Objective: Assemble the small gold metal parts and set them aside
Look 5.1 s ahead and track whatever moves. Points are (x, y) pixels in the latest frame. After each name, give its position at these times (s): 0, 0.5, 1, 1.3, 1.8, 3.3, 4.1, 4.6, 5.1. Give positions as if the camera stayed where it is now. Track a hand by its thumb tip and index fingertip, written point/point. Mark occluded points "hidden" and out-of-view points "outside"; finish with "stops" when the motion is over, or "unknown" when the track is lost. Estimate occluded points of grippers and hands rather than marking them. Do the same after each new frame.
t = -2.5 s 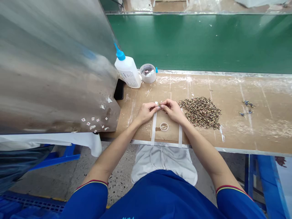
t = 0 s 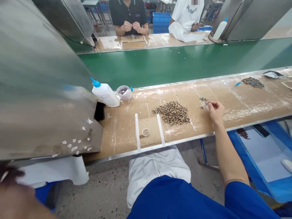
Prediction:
small blue metal piece: hidden hidden hidden (96, 165) (138, 137) (143, 143) (146, 143) stops
thin glue applicator stick: hidden hidden hidden hidden hidden (146, 134) (149, 138) (149, 140) (148, 141)
right hand: (207, 103)/(208, 104) (206, 113)/(208, 112) (203, 112)/(207, 114) (202, 112)/(206, 114) (180, 127)/(183, 126) (145, 133)/(144, 136) (151, 134)/(153, 135) (150, 138)/(152, 139) (149, 138)/(150, 139)

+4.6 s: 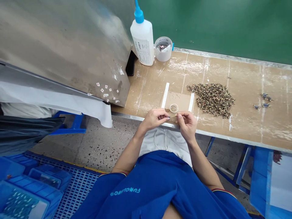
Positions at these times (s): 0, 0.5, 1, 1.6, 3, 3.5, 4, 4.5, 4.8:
thin glue applicator stick: (174, 116) (173, 116) (172, 117) (179, 106) (175, 107) (178, 105) (175, 113) stops
left hand: (168, 118)/(168, 121) (168, 119)/(168, 121) (168, 118)/(167, 120) (169, 118)/(168, 119) (166, 114)/(165, 116) (166, 114)/(165, 116) (168, 116)/(168, 117) stops
right hand: (178, 114)/(176, 116) (176, 115)/(175, 116) (176, 115)/(175, 116) (181, 107)/(180, 109) (176, 106)/(175, 110) (181, 105)/(180, 108) (179, 111)/(177, 112) (177, 113)/(175, 113) (177, 113)/(174, 113)

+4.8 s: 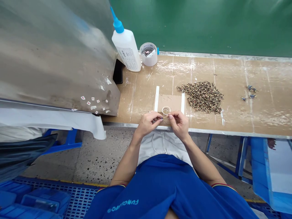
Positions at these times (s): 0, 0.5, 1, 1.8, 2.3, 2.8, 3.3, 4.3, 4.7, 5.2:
small gold metal part: hidden hidden hidden hidden hidden hidden hidden (193, 116) (177, 121) (171, 119)
thin glue applicator stick: (166, 117) (166, 118) (166, 118) (172, 107) hidden hidden hidden hidden hidden hidden
right hand: (169, 115)/(167, 116) (168, 116)/(166, 118) (168, 116)/(166, 118) (174, 108)/(173, 109) (193, 108)/(190, 107) (191, 114)/(189, 114) (198, 112)/(195, 108) (194, 117)/(193, 119) (177, 123)/(177, 121) (170, 120)/(169, 119)

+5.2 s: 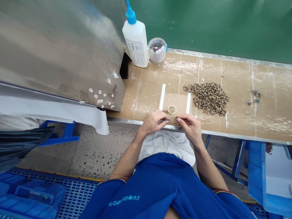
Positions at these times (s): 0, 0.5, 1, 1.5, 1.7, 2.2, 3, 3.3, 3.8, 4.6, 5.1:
small gold metal part: (176, 118) (172, 119) (170, 119) stops
right hand: (175, 119)/(175, 118) (172, 120)/(170, 120) (170, 120)/(169, 121) (169, 120)/(169, 121) (169, 120)/(168, 121) (168, 121)/(168, 122) stops

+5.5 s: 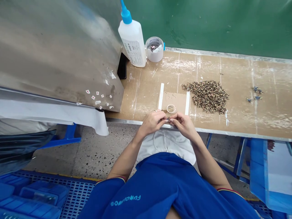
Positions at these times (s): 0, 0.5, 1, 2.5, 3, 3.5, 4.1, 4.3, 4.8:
small blue metal piece: (167, 119) (168, 121) (168, 121) (250, 102) (252, 105) hidden hidden hidden hidden
small gold metal part: (169, 119) (169, 120) (169, 120) (252, 102) hidden hidden hidden hidden hidden
right hand: (168, 119)/(170, 121) (170, 121)/(171, 124) (168, 121)/(171, 123) (247, 102)/(246, 105) (257, 98)/(257, 104) (275, 101)/(264, 109) (176, 110)/(177, 106) (175, 108)/(174, 109) (174, 107)/(170, 110)

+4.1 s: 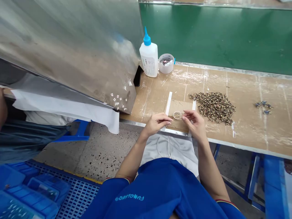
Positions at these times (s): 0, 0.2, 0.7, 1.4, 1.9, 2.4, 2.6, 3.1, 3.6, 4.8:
thin glue applicator stick: hidden (180, 115) (178, 114) (182, 119) (181, 122) (180, 123) (179, 122) (187, 112) hidden hidden
left hand: (172, 122)/(172, 122) (171, 122)/(173, 121) (172, 121)/(173, 122) (175, 124)/(173, 126) (176, 125)/(173, 128) (176, 125)/(172, 128) (176, 125)/(172, 128) (176, 124)/(174, 125) stops
right hand: (182, 116)/(183, 112) (181, 114)/(180, 115) (180, 113)/(176, 115) (190, 116)/(187, 118) (186, 119)/(184, 120) (184, 120)/(181, 121) (184, 120)/(181, 121) (190, 112)/(187, 113) (213, 117)/(211, 116) (208, 124)/(207, 126)

